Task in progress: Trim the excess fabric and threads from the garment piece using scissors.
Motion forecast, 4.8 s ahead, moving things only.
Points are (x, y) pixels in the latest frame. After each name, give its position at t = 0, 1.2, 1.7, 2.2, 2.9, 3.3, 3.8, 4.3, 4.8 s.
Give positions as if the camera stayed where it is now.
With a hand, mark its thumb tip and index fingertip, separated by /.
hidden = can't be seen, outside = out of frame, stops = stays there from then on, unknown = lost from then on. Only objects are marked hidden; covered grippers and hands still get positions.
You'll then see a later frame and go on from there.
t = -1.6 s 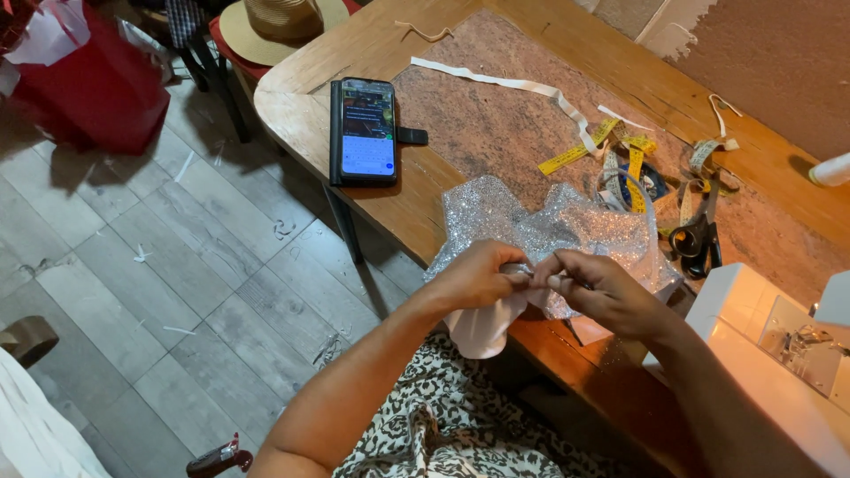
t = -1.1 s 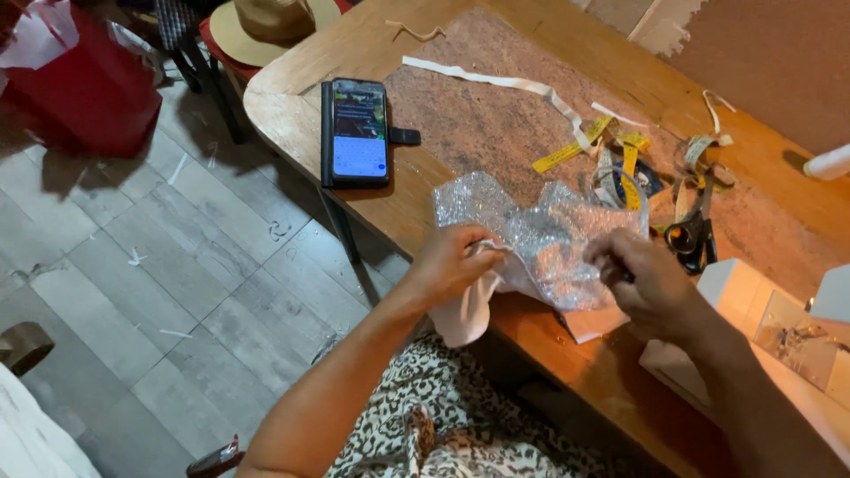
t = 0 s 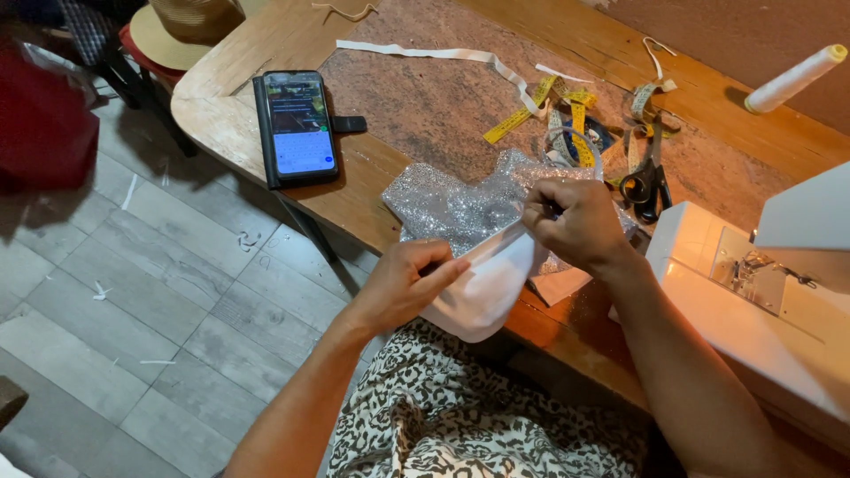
small black thread snips: (552, 210) (500, 257) (500, 259) (515, 259) (519, 261) (518, 256) (517, 265) (521, 247) (526, 252)
left hand: (468, 262)/(445, 285) (465, 242)/(469, 243) (467, 243)/(471, 244) (471, 245)/(475, 251) (466, 250)/(477, 258) (483, 262)/(483, 249) (483, 263)/(479, 256) (481, 263)/(475, 256) (445, 256)/(443, 257)
right hand: (529, 213)/(530, 217) (489, 261)/(507, 279) (489, 264)/(506, 279) (484, 242)/(493, 269) (476, 254)/(487, 250) (486, 252)/(492, 255) (494, 266)/(496, 264) (498, 251)/(495, 238) (501, 252)/(505, 241)

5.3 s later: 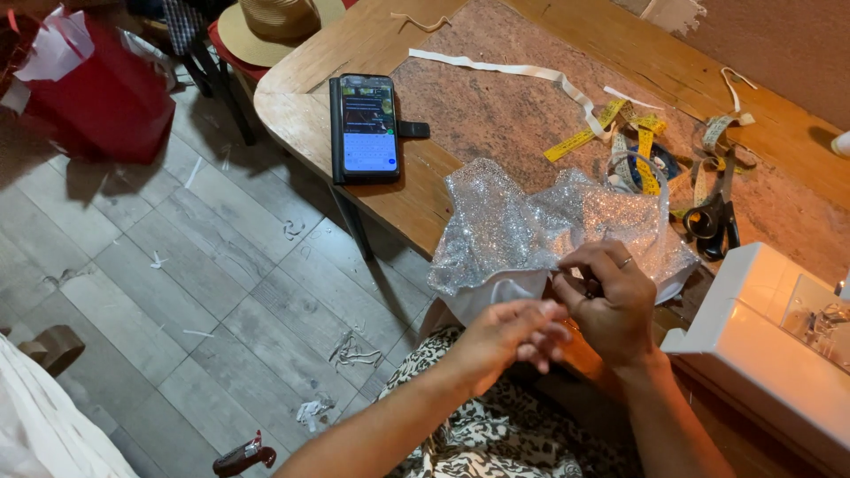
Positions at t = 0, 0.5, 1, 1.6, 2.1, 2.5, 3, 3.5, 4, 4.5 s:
small black thread snips: (587, 283) (590, 301) (599, 310) (581, 311) (580, 309) (580, 309) (579, 309) (577, 314) (567, 330) (602, 275)
left hand: (553, 309)/(566, 318) (525, 283)/(532, 301) (525, 291)/(543, 313) (521, 291)/(550, 300) (521, 291)/(548, 301) (521, 291)/(549, 301) (521, 291)/(549, 303) (524, 291)/(546, 308) (545, 285)/(540, 313) (538, 299)/(528, 270)
right hand: (557, 274)/(565, 264) (567, 290)/(570, 287) (580, 299)/(580, 293) (561, 312)/(575, 306) (560, 311)/(575, 304) (560, 312)/(575, 307) (560, 311)/(577, 308) (553, 316)/(566, 305) (538, 312)/(541, 297) (566, 263)/(556, 262)

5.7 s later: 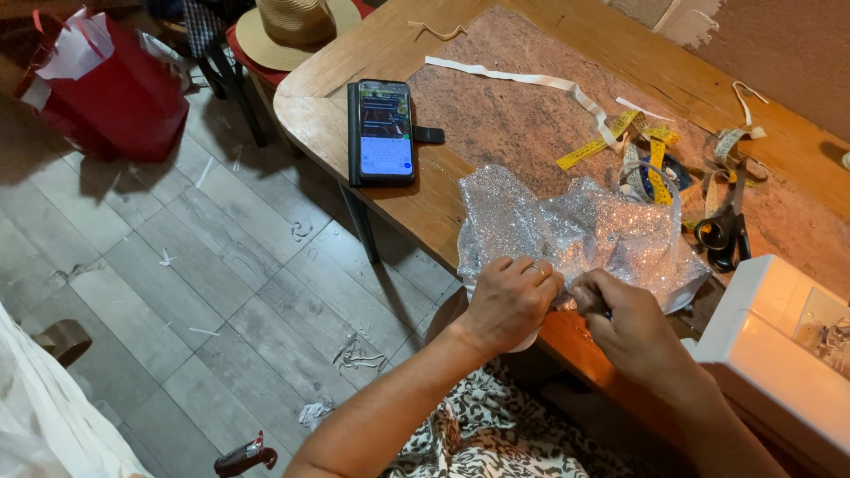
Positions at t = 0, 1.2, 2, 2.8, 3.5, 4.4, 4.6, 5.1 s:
silver glitter garment piece with white lining: (571, 239) (571, 239) (560, 241) (563, 246) (589, 247) (579, 255) (578, 251) (590, 241)
small black thread snips: (598, 300) (577, 281) (606, 296) (619, 249) (683, 237) (634, 245) (628, 245) (666, 252)
left hand: (551, 285)/(553, 287) (540, 291)/(539, 277) (538, 289)/(536, 276) (537, 277)/(527, 267) (587, 262)/(560, 273) (559, 275)/(528, 288) (580, 290)/(557, 264) (586, 282)/(587, 263)
right hand: (583, 306)/(579, 295) (559, 279)/(540, 280) (570, 312)/(581, 290) (599, 252)/(600, 255) (678, 247)/(667, 245) (631, 261)/(633, 264) (624, 258)/(621, 259) (656, 252)/(636, 246)

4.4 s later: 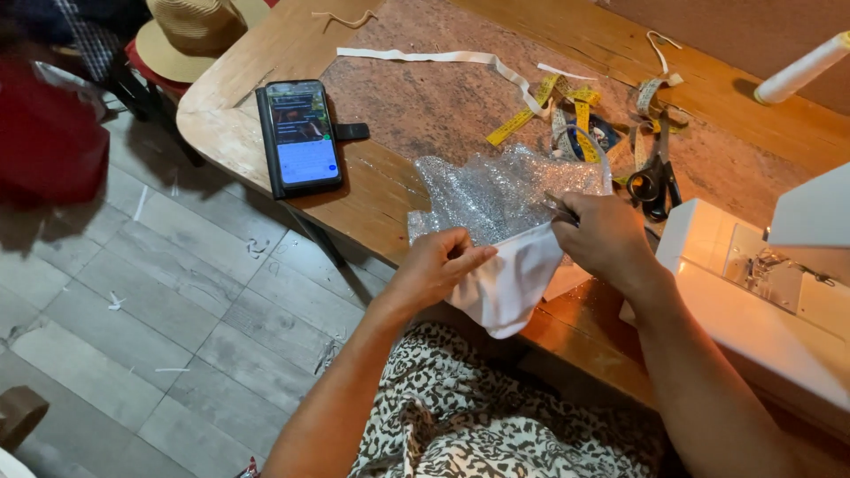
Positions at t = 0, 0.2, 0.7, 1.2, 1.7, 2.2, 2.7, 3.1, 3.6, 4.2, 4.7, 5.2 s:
silver glitter garment piece with white lining: (510, 228) (508, 225) (514, 214) (523, 215) (521, 219) (521, 219) (521, 221) (521, 217) (521, 217) (521, 217) (515, 217) (503, 219)
small black thread snips: (563, 208) (557, 210) (584, 214) (549, 250) (549, 259) (548, 259) (551, 323) (560, 255) (562, 256) (582, 252) (543, 269) (574, 240)
left hand: (490, 253)/(463, 271) (511, 266)/(487, 242) (519, 255)/(518, 236) (528, 258)/(517, 243) (510, 238)/(519, 240) (509, 242)/(518, 242) (508, 242)/(517, 243) (528, 244)/(526, 247) (534, 246)/(525, 250) (542, 294)/(514, 258) (528, 272)/(518, 272) (495, 269)/(499, 237)
right hand: (562, 226)/(566, 228) (554, 224)/(553, 225) (574, 215)/(557, 213) (541, 257)/(542, 259) (534, 263)/(546, 275) (533, 262)/(545, 278) (513, 338)/(533, 343) (522, 259)/(532, 249) (533, 251)/(528, 256) (549, 234)/(540, 231) (536, 270)/(529, 256) (532, 265)/(519, 231)

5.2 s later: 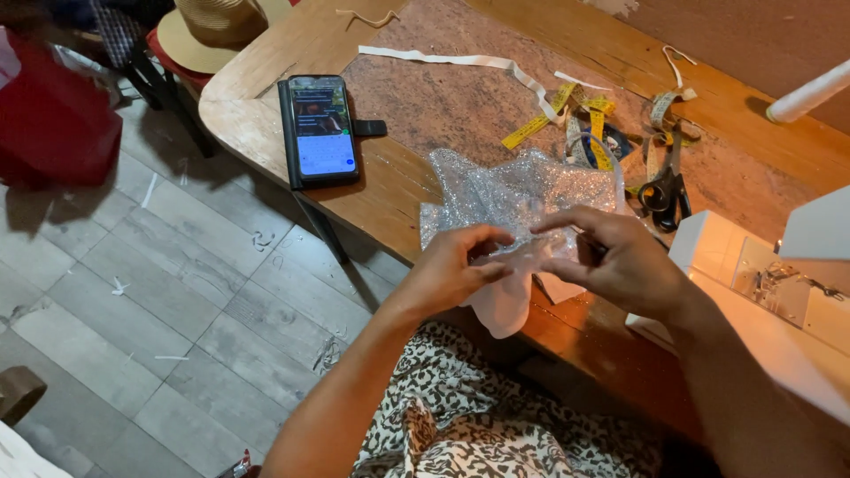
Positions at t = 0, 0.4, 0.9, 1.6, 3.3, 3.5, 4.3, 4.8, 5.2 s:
silver glitter garment piece with white lining: (521, 223) (521, 226) (523, 225) (522, 223) (537, 229) (543, 228) (530, 224) (519, 223) (521, 220)
small black thread snips: (590, 247) (566, 232) (560, 244) (570, 255) hidden outside (565, 279) (495, 288) (464, 263)
left hand: (510, 271)/(515, 240) (492, 265)/(496, 251) (491, 254)/(499, 254) (492, 248)/(499, 251) (540, 265)/(523, 282) (517, 254)/(510, 273) (412, 252)/(418, 234) (439, 297)/(436, 300) (439, 312)/(451, 304)
right hand: (547, 269)/(536, 235) (536, 241)/(528, 222) (532, 242)/(526, 234) (534, 252)/(534, 239) unknown

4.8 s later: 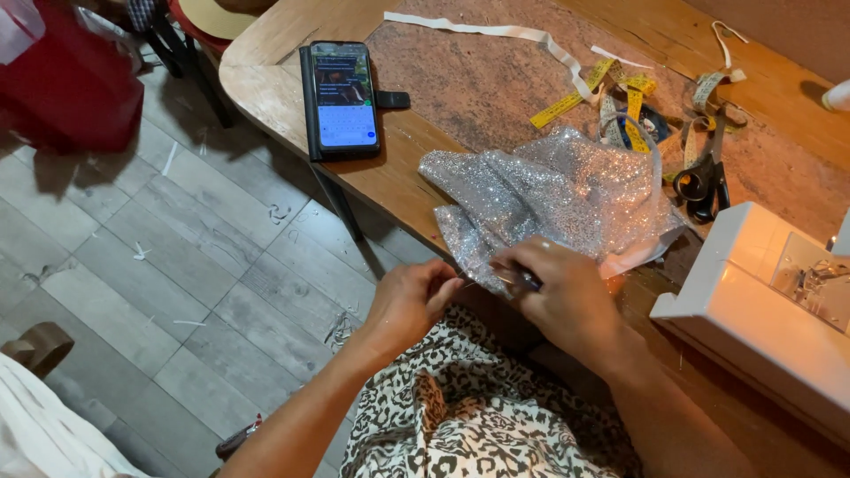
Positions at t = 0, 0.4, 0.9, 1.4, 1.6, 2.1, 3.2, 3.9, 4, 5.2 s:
silver glitter garment piece with white lining: (552, 210) (552, 206) (554, 209) (553, 225) (553, 225) (544, 218) (629, 196) (570, 221) (580, 223) (586, 219)
small black thread snips: (523, 278) (489, 248) (489, 249) (660, 237) (653, 248) (631, 214) (802, 156) (653, 233) (638, 253) (609, 276)
left hand: (463, 283)/(458, 286) (462, 298)/(474, 290) (350, 329)/(364, 325) (249, 316)/(257, 291) (274, 289)/(273, 290) (471, 284)/(486, 266) (522, 277)/(532, 270) (466, 290)/(473, 278) (467, 291)/(474, 276) (482, 291)/(473, 283)
right hand: (500, 282)/(499, 265) (463, 258)/(478, 252) (463, 265)/(479, 255) (608, 230)/(605, 223) (604, 247)/(622, 226) (592, 210)/(601, 216) (741, 102)/(731, 132) (610, 218)/(619, 208) (597, 240)/(604, 227) (579, 274)/(583, 267)

